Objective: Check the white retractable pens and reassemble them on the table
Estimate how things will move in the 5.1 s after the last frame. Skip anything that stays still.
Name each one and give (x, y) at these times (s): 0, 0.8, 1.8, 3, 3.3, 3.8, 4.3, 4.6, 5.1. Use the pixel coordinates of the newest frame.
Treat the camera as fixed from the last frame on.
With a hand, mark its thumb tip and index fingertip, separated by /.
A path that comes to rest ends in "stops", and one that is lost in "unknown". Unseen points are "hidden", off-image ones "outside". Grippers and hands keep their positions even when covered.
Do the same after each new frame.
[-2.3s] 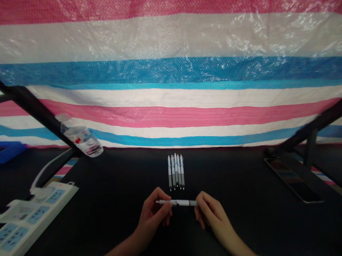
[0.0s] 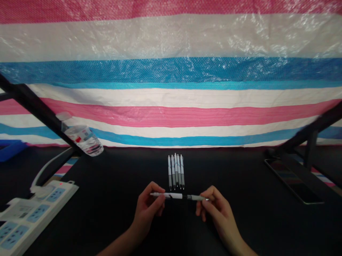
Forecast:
white retractable pen with grey grip: (181, 196) (176, 199) (175, 199) (168, 197) (168, 198) (166, 194) (167, 173) (168, 174) (168, 176)
left hand: (165, 194)/(163, 196) (166, 197)/(164, 199) (169, 197)/(169, 193) (167, 186)/(161, 169) (168, 186)/(162, 171) (167, 184)/(160, 167) (168, 166)/(165, 155) (166, 177)/(167, 170) (166, 184)/(169, 175)
right hand: (203, 198)/(202, 200) (195, 202)/(195, 214) (188, 212)/(193, 225) (188, 208)/(183, 208) (190, 204)/(186, 203) (195, 195)/(191, 195) (195, 197)/(191, 196) (192, 201)/(188, 201) (194, 201)/(188, 198)

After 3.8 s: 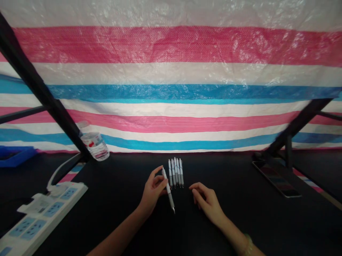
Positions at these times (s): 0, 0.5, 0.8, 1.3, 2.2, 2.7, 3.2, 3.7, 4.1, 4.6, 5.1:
white retractable pen with grey grip: (168, 189) (168, 174) (169, 174) (169, 175) (170, 174) (178, 175) (179, 175) (180, 175) (180, 174) (183, 171) (183, 172)
white retractable pen with grey grip: (170, 174) (170, 174) (170, 174) (170, 174) (173, 174) (180, 175) (181, 175) (182, 175) (183, 174) (185, 171) (186, 172)
white retractable pen with grey grip: (173, 174) (173, 174) (173, 174) (173, 174) (173, 174) (183, 175) (184, 174) (185, 175) (185, 174) (188, 172) (189, 172)
white retractable pen with grey grip: (176, 171) (176, 171) (176, 171) (176, 171) (176, 171) (185, 173) (186, 173) (187, 174) (187, 173) (190, 172) (191, 172)
white retractable pen with grey grip: (178, 173) (178, 173) (178, 173) (178, 173) (178, 173) (188, 174) (188, 174) (189, 174) (190, 173) (193, 172) (194, 172)
white retractable pen with grey grip: (181, 173) (181, 173) (181, 173) (181, 173) (183, 173) (190, 174) (191, 174) (192, 174) (193, 173) (196, 173) (197, 173)
left hand: (169, 179)/(162, 168) (169, 167)/(166, 158) (168, 177)/(168, 171) (168, 182)/(171, 174) (160, 184)/(168, 178) (170, 192)/(179, 182) (173, 195)/(180, 180) (174, 195)/(180, 178) (175, 196)/(181, 177) (177, 175)/(185, 169) (179, 176)/(186, 173)
right hand: (193, 189)/(190, 191) (193, 190)/(190, 192) (190, 194)/(187, 196) (192, 194)/(187, 192) (192, 176)/(184, 167) (201, 185)/(190, 171) (191, 192)/(185, 173) (192, 190)/(187, 175) (196, 189)/(190, 172) (199, 180)/(194, 169) (201, 177)/(196, 168)

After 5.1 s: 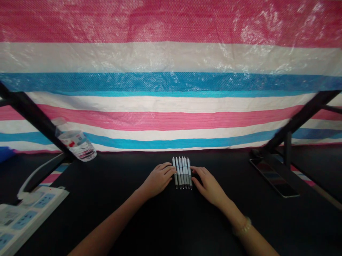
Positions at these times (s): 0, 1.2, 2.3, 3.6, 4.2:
white retractable pen with grey grip: (175, 173) (173, 181) (172, 187) stops
left hand: (171, 177)/(179, 173) (173, 185)/(177, 185) (174, 177)/(176, 177) stops
right hand: (194, 178)/(189, 169) (183, 184)/(179, 195) (175, 198)/(171, 207) (175, 199)/(169, 209) (175, 204)/(170, 207)

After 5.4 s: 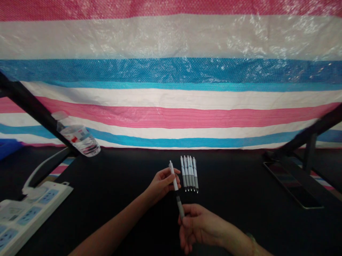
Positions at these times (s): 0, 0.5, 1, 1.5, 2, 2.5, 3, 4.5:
white retractable pen with grey grip: (176, 189) (170, 179) (179, 192) (178, 190) (178, 189) (178, 189) (177, 189) (175, 186)
left hand: (176, 174)/(179, 174) (167, 165)/(169, 163) (179, 183)/(179, 183) (177, 182)/(178, 180) (177, 180)/(178, 179) (177, 180)/(178, 178) (176, 179)/(178, 177) (177, 174)/(173, 160)
right hand: (182, 221)/(179, 222) (182, 228)/(178, 227) (181, 221)/(181, 217) (184, 203)/(176, 212) (183, 205)/(178, 209) (183, 209)/(182, 211) (184, 205)/(185, 212) (183, 211)/(174, 210)

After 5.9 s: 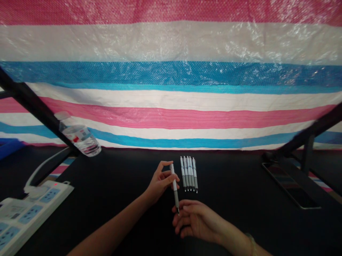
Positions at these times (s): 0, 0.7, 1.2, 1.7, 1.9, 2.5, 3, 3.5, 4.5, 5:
white retractable pen with grey grip: (175, 189) (175, 188) (173, 184) (172, 177) (171, 173) (178, 177) stops
white retractable pen with grey grip: (183, 174) (183, 174) (183, 174) (183, 174) (183, 174) (183, 174) (185, 177) (199, 185) (177, 203) (177, 195)
left hand: (177, 175)/(173, 164) (177, 173)/(173, 163) (175, 171)/(171, 159) (173, 167)/(168, 155) (172, 167)/(167, 152) (174, 182)/(182, 181) (175, 181)/(183, 182) (170, 170)/(171, 164) (175, 181)/(177, 178) (173, 174)/(175, 171)
right hand: (183, 210)/(174, 211) (183, 211)/(174, 211) (183, 210)/(174, 210) (183, 211)/(173, 214) (181, 216)/(176, 220) (185, 198)/(182, 195) (185, 200)/(179, 201) (210, 190)/(213, 189) (176, 219)/(174, 232) (181, 209)/(175, 216)

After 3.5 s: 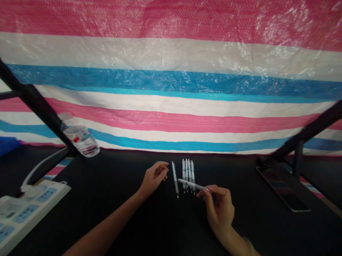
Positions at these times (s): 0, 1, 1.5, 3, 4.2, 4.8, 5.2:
white retractable pen with grey grip: (196, 186) (174, 203) (174, 196) (174, 194) (174, 193) (169, 183) (169, 185)
left hand: (168, 172)/(169, 166) (172, 182)/(174, 179) (171, 175)/(172, 172) (171, 175)/(173, 172) (171, 173)/(172, 170) (162, 163)/(163, 160) (163, 165)/(164, 159)
right hand: (205, 191)/(208, 190) (172, 219)/(171, 232) (178, 209)/(172, 217) (179, 206)/(174, 212) (179, 206)/(172, 210) (176, 222)/(177, 221) (175, 224)/(177, 221)

